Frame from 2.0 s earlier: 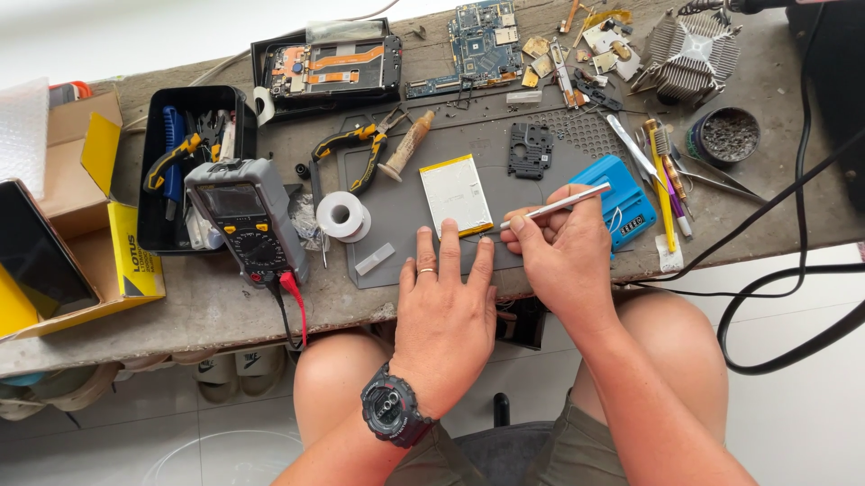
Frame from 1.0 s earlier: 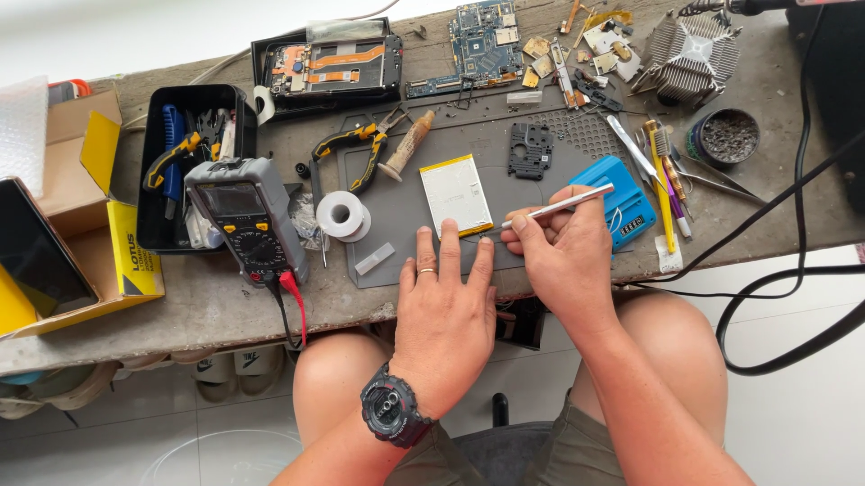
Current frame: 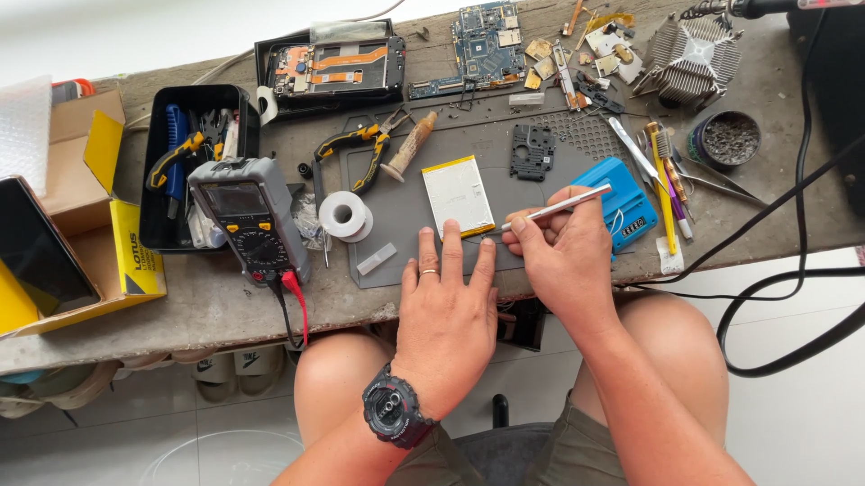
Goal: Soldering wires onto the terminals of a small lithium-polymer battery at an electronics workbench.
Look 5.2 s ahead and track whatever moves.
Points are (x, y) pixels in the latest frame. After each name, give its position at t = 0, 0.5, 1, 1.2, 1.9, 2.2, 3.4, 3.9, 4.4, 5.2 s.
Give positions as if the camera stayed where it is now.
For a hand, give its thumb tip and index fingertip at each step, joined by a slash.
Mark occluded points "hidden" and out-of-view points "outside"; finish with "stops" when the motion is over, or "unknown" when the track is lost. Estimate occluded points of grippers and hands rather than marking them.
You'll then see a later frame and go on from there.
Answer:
silver craft knife: (554, 208) (556, 208) (555, 207) (555, 208) (592, 204) (605, 208) (241, 345) (285, 316) (417, 266) (531, 244)
left hand: (491, 290)/(488, 243) (489, 290)/(487, 243) (489, 291)/(488, 242) (490, 290)/(488, 244) (476, 280)/(470, 246) (495, 274)/(487, 238) (240, 379)/(242, 373) (285, 353)/(284, 355) (410, 302)/(407, 303) (399, 245)/(402, 231)
right hand: (518, 219)/(549, 211) (518, 218)/(550, 210) (517, 218)/(549, 210) (517, 218)/(549, 210) (552, 212)/(574, 201) (566, 219)/(575, 209) outside outside (441, 287)/(403, 278) (515, 243)/(497, 234)

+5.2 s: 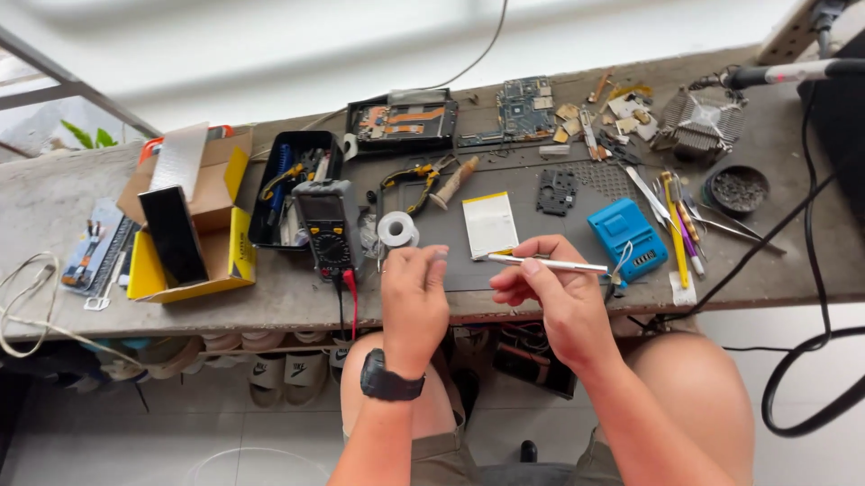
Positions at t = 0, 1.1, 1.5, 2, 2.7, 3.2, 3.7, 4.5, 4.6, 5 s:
silver craft knife: (546, 263) (555, 264) (542, 270) (344, 194) hidden hidden hidden hidden hidden hidden
small translucent plastic knife cap: hidden (466, 260) (488, 267) (330, 241) hidden hidden hidden hidden hidden hidden
left hand: (438, 259)/(441, 249) (447, 250)/(449, 251) (471, 260)/(470, 261) (329, 252)/(321, 266) (470, 256)/(476, 239) (520, 243)/(525, 225) (502, 241)/(507, 225) (503, 240)/(511, 234) stops
right hand: (532, 261)/(518, 254) (526, 264)/(522, 254) (508, 271)/(513, 264) (492, 287)/(491, 261) (494, 284)/(487, 280) (692, 197)/(732, 143) (708, 229)/(691, 217) (674, 186)/(666, 184) (667, 191)/(657, 190) (651, 194)/(642, 182)

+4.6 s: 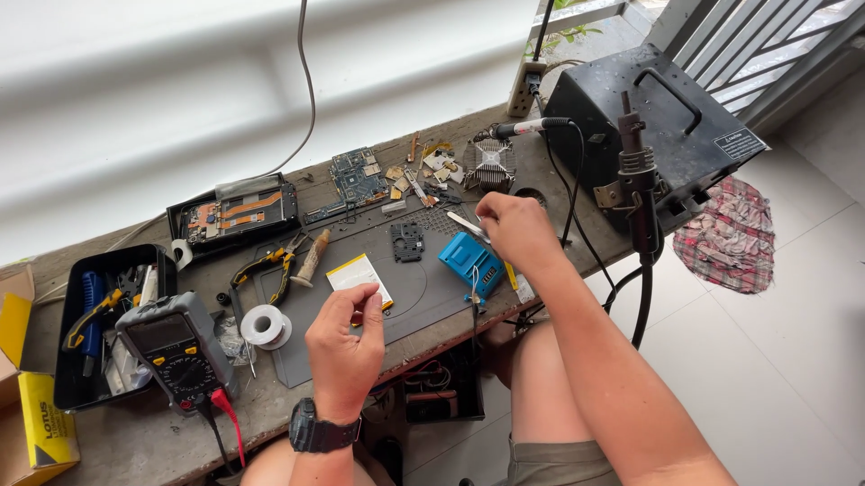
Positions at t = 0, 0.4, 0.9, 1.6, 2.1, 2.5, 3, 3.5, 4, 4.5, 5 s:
metal tweezers: (468, 224) (463, 220) hidden hidden (420, 286) (403, 292) (480, 195) (500, 181) (498, 178) hidden hidden
left hand: (374, 298)/(378, 290) (374, 299)/(380, 292) (377, 299)/(382, 292) (377, 301)/(382, 293) (420, 313)/(410, 284) (407, 302)/(408, 292) (465, 204)/(464, 199) (503, 192)/(504, 178) (497, 178)/(492, 180) (503, 189)/(509, 184) (507, 198)/(519, 191)
right hand: (487, 218)/(480, 219) (477, 224)/(468, 216) (491, 219)/(487, 225) (481, 203)/(483, 208) (433, 270)/(437, 268) (430, 284)/(433, 275) (463, 269)/(463, 271) (440, 293)/(438, 295) (442, 334)/(443, 332) (443, 347)/(450, 348) (450, 358)/(457, 358)

